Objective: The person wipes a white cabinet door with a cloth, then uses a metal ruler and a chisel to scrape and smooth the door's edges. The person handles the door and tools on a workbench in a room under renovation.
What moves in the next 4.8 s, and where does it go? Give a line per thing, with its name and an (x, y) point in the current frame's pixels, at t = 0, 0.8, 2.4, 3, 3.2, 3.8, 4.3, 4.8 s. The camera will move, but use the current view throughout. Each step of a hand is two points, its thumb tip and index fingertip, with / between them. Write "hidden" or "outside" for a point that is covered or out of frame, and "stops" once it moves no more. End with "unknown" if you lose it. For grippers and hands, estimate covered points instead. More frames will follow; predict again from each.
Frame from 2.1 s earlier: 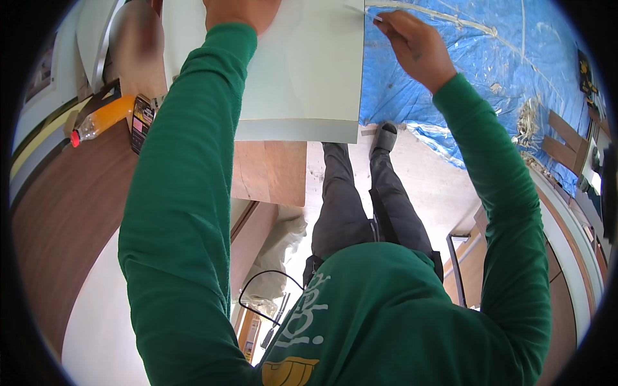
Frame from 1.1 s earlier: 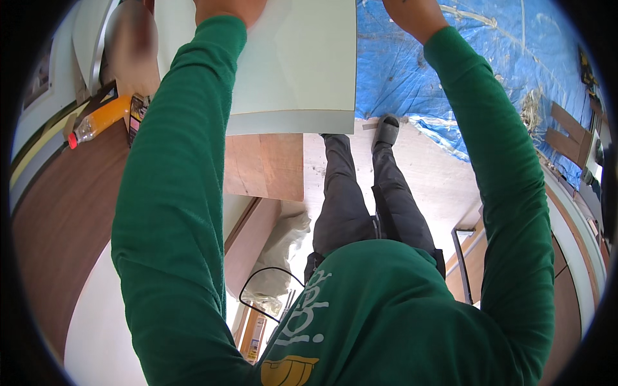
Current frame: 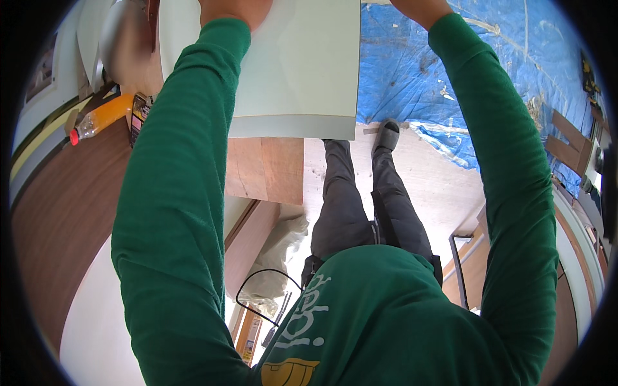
steel ruler: (408, 70) outside (412, 122) (395, 95) (389, 86) (394, 87) hidden hidden
right hand: outside outside (382, 125)/(371, 113) outside (373, 89)/(364, 78) (379, 105)/(373, 87) (376, 65)/(372, 56) (381, 28)/(377, 24)

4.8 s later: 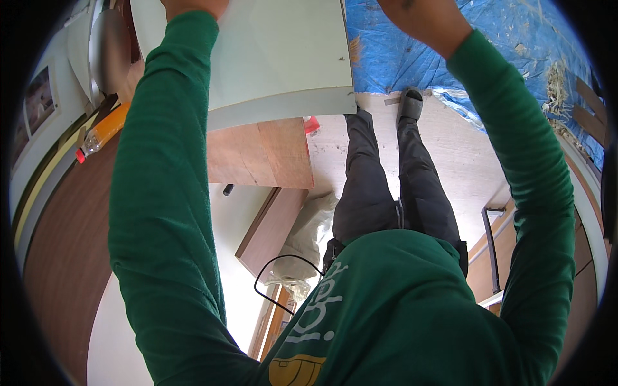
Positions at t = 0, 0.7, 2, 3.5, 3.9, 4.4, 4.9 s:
steel ruler: hidden (413, 37) hidden (402, 82) (406, 84) (410, 86) (380, 40)
right hand: outside (378, 37)/(384, 41) outside (377, 93)/(367, 81) outside (386, 103)/(373, 92) (342, 39)/(356, 51)

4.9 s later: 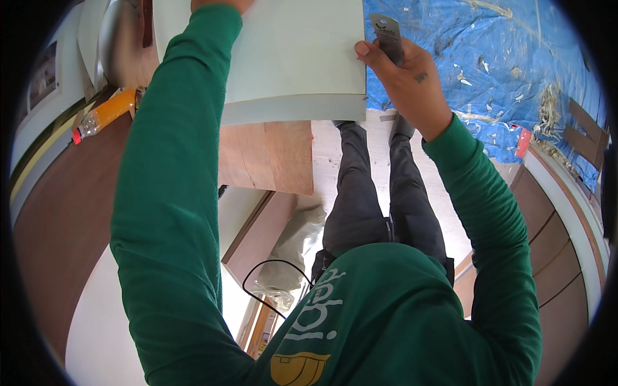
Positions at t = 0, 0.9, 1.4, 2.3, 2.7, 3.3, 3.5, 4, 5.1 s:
steel ruler: (392, 54) (447, 173) (431, 191) (408, 56) outside outside outside stops
left hand: outside (357, 45)/outside (389, 210)/(398, 176) (302, 218)/(303, 217) (303, 222)/(305, 209) (225, 4)/(210, 1) (227, 1)/(194, 5) outside/(203, 3) outside/(193, 7)
right hand: (358, 50)/(367, 63) (429, 162)/(430, 166) (413, 167)/(414, 175) (433, 96)/(413, 78) outside outside outside unknown

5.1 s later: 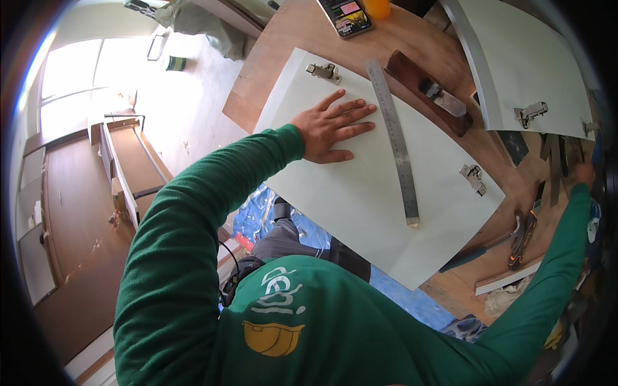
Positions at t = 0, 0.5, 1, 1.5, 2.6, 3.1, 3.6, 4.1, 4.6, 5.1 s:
long metal file with black handle: hidden hidden (572, 184) (568, 186) (571, 167) (575, 198) stops
white cabinet door with hinges: (529, 69) (529, 69) (529, 69) (529, 69) (529, 69) (531, 64) hidden hidden hidden (544, 23)
left hand: (352, 154)/(375, 125) (347, 155)/(368, 126) (344, 154)/(368, 123) (342, 153)/(366, 122) (338, 154)/(362, 124) (335, 150)/(359, 121) unknown
right hand: (584, 160)/(586, 150) (582, 150)/(582, 143) (568, 170)/(573, 174) (563, 177)/(563, 179) (558, 158)/(556, 161) (553, 105)/(550, 103) unknown

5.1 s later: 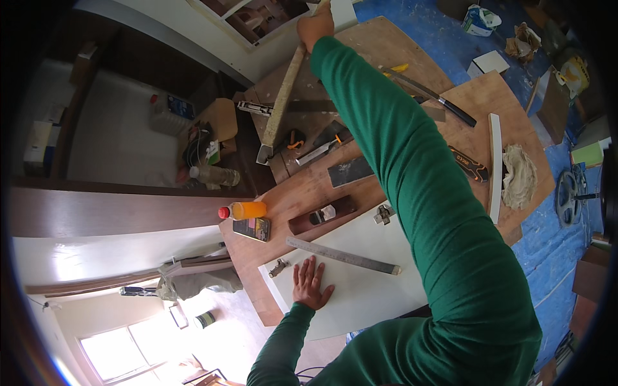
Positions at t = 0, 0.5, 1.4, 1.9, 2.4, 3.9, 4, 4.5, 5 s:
long metal file with black handle: (434, 95) (434, 95) (434, 95) (436, 84) (444, 62) (324, 367) (320, 368) (321, 354) (326, 343)
white cabinet door with hinges: (290, 82) (325, 96) (326, 106) (324, 108) (324, 108) hidden hidden hidden hidden
right hand: (303, 20)/(325, 5) (367, 55)/(371, 58) (377, 71)/(388, 70) (424, 74)/(434, 69) (423, 55)/(430, 53) (326, 371)/(331, 362) (324, 370)/(328, 362) (320, 358)/(323, 353) (323, 350)/(325, 345)

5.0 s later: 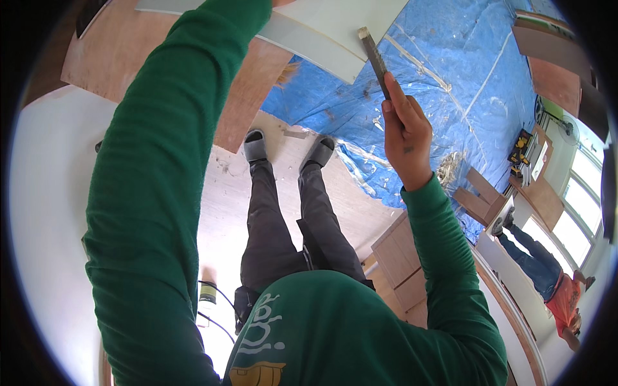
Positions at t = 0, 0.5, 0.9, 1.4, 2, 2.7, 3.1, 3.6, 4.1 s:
long metal file with black handle: (383, 79) (384, 88) (384, 86) (382, 86) (373, 70) (378, 66) (379, 53) (375, 83) (380, 84)
right hand: (387, 106)/(387, 75) (389, 117)/(388, 85) (392, 112)/(389, 81) (390, 114)/(388, 83) (382, 98)/(379, 67) (386, 93)/(384, 62) (387, 84)/(385, 55) (384, 102)/(380, 70) (385, 101)/(385, 70)

